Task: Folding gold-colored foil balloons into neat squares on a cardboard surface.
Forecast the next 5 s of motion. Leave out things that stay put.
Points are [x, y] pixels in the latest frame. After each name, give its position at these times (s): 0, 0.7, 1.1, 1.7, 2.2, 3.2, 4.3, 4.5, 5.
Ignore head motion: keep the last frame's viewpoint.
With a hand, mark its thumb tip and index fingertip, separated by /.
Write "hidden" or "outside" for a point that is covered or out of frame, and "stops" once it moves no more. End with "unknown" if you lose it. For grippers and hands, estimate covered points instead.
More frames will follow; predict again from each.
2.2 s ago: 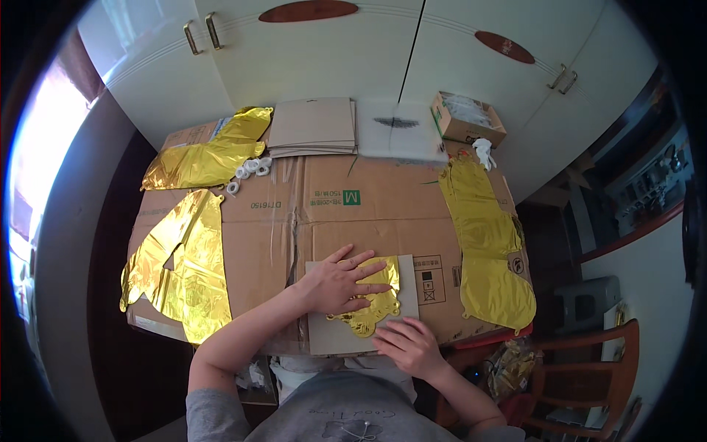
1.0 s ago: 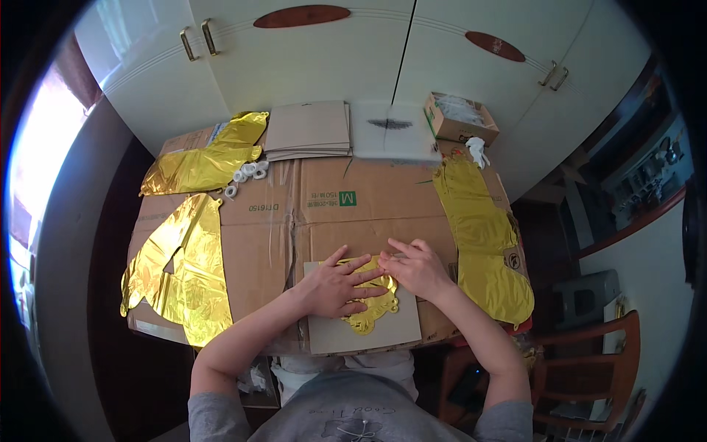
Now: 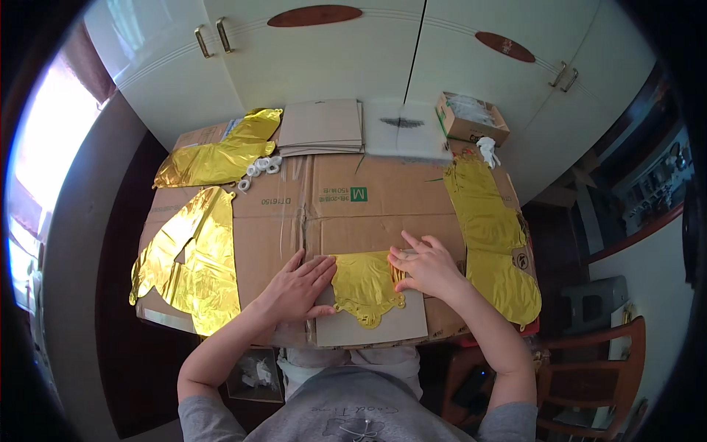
grey cardboard backing card: [370, 299] [370, 299] [370, 299] [370, 299] [370, 299] [443, 334] [476, 266] stops
left hand: [335, 306]/[334, 265] [350, 267]/[363, 250] [334, 270]/[346, 250] [321, 259]/[340, 240] [373, 275]/[393, 254] [375, 284]/[394, 254] [375, 287]/[397, 278] [371, 285]/[390, 266] [362, 283]/[382, 264]
right hand: [398, 291]/[391, 257] [400, 292]/[393, 259] [399, 293]/[394, 257] [398, 292]/[394, 257] [393, 322]/[389, 291] [479, 351]/[474, 346] [404, 275]/[400, 262] [403, 275]/[401, 264] [375, 319]/[381, 282]

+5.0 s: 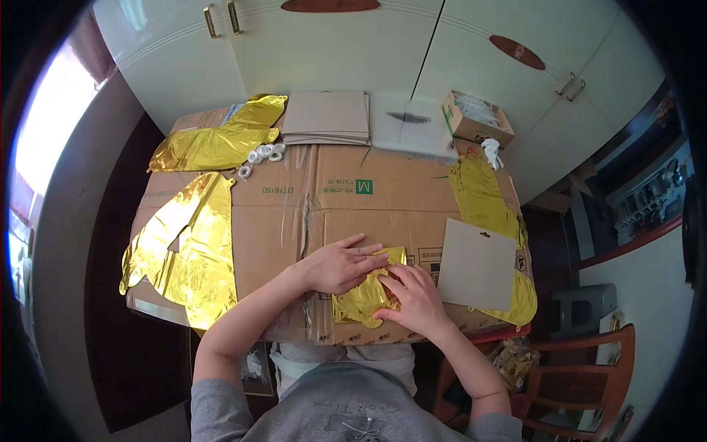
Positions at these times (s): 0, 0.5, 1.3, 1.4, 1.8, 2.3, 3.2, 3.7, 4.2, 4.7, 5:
folded gold foil balloon: [369, 287] [370, 285] [371, 285] [372, 284] [371, 285] [373, 294] [410, 307] [511, 270] [465, 259] [449, 257] [402, 281]
grey cardboard backing card: [477, 265] [477, 265] [477, 265] [477, 265] [477, 265] [477, 265] [477, 265] [470, 268] [352, 307] [375, 302] [383, 296]
left hand: [364, 278]/[385, 259] [367, 277]/[385, 254] [368, 275]/[387, 256] [368, 276]/[389, 261] [368, 289]/[391, 271] [365, 320]/[387, 288] [392, 311]/[410, 285] [443, 324]/[457, 282] [379, 375]/[381, 327] [328, 347]/[351, 336] [311, 304]/[329, 288]
right hand: [376, 315]/[384, 278] [370, 292]/[377, 280] [374, 292]/[376, 290] [378, 302]/[375, 295] [371, 316]/[370, 301] [371, 345]/[372, 319] [440, 315]/[444, 308] [524, 275]/[523, 265] [480, 261]/[479, 254] [465, 261]/[463, 252] [414, 279]/[412, 271]

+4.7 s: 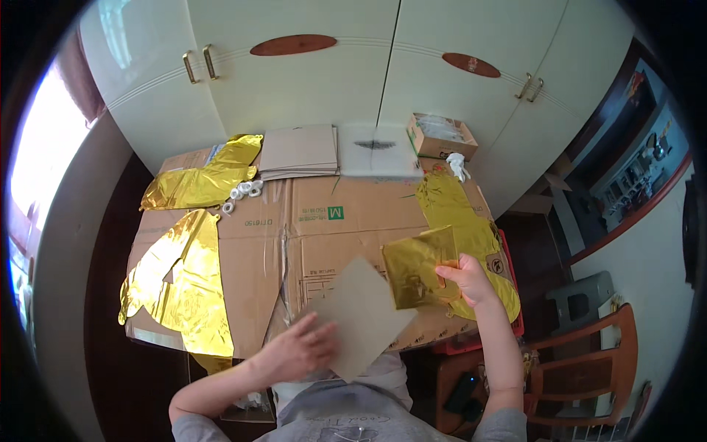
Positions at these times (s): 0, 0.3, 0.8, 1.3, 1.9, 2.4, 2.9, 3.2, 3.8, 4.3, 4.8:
folded gold foil balloon: [421, 269] [379, 296] [371, 293] [373, 304] [357, 317] [358, 320] [355, 321] [356, 323] [324, 338] [293, 324] [301, 318]
grey cardboard backing card: [356, 318] [362, 312] [362, 312] [362, 312] [362, 312] [362, 312] [362, 312] [362, 315] [327, 328] [295, 311] [304, 307]
left hand: [316, 364]/[337, 351] [295, 324]/[310, 308] [342, 380]/[340, 354] [342, 330]/[340, 313] [327, 309]/[328, 308] [336, 310]/[332, 307] [333, 363]/[323, 359] [358, 360]/[371, 359] [324, 368]/[330, 360] [298, 352]/[296, 341] [307, 349]/[307, 338]
right hand: [436, 269]/[434, 262] [389, 292]/[387, 286] [386, 297]/[381, 284] [384, 320]/[387, 302] [387, 371]/[368, 367] [362, 331]/[362, 297] [358, 334]/[358, 295] [358, 338]/[358, 296] [372, 234]/[370, 211] [465, 177]/[468, 178] [467, 174]/[469, 173]

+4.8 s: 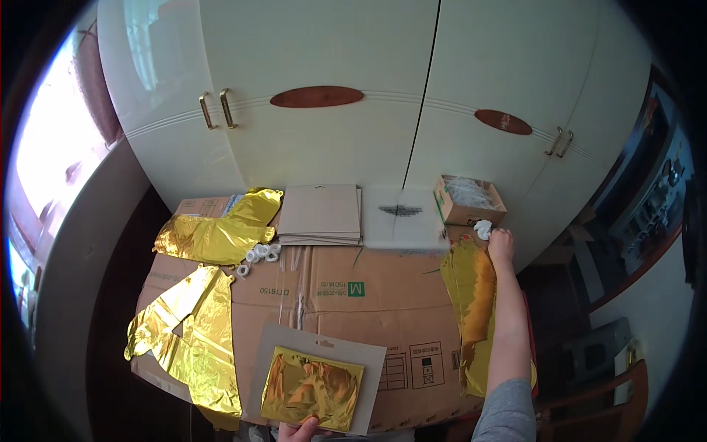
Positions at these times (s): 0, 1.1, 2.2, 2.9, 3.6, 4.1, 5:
folded gold foil balloon: [313, 389] [299, 396] [311, 391] [332, 402] [325, 388] [322, 394] [323, 396]
grey cardboard backing card: [316, 379] [302, 386] [313, 382] [334, 394] [328, 381] [326, 387] [325, 390]
clear plastic bag with printed text: hidden hidden [394, 325] [348, 348] [318, 379] [318, 384] [322, 390]
left hand: [316, 419]/[317, 407] [300, 426]/[303, 411] [314, 416]/[323, 411] [332, 426]/[341, 423] [329, 417]/[337, 414] [330, 424]/[336, 423] [327, 431]/[335, 432]
right hand: [492, 237]/[494, 236] [401, 306]/[402, 305] [378, 349]/[377, 347] [345, 372]/[345, 371] [329, 407]/[328, 404] [326, 425]/[317, 416] [331, 433]/[320, 421]

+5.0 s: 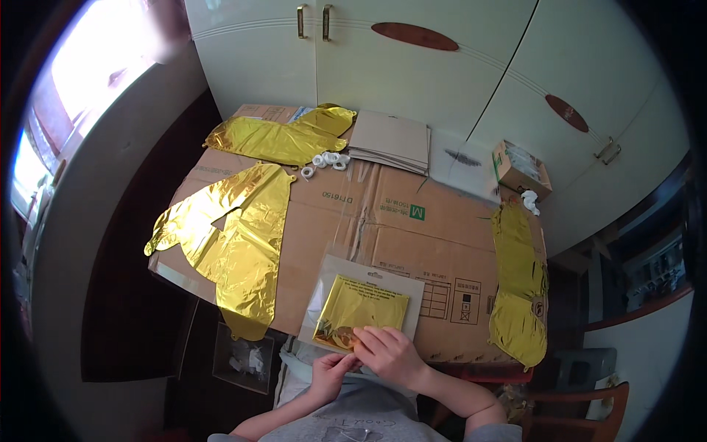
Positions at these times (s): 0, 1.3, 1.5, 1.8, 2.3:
folded gold foil balloon: [360, 315] [361, 310] [361, 305] [362, 302] [376, 300]
grey cardboard backing card: [363, 308] [364, 303] [364, 300] [366, 296] [380, 294]
clear plastic bag with printed text: [361, 308] [363, 304] [363, 302] [365, 299] [377, 296]
left hand: [351, 355]/[358, 358] [341, 357]/[356, 356] [342, 357]/[357, 356] [343, 357]/[358, 356] [351, 357]/[355, 334]
right hand: [362, 355]/[356, 339] [358, 351]/[358, 331] [359, 345]/[359, 328] [357, 343]/[359, 327] [372, 344]/[369, 325]

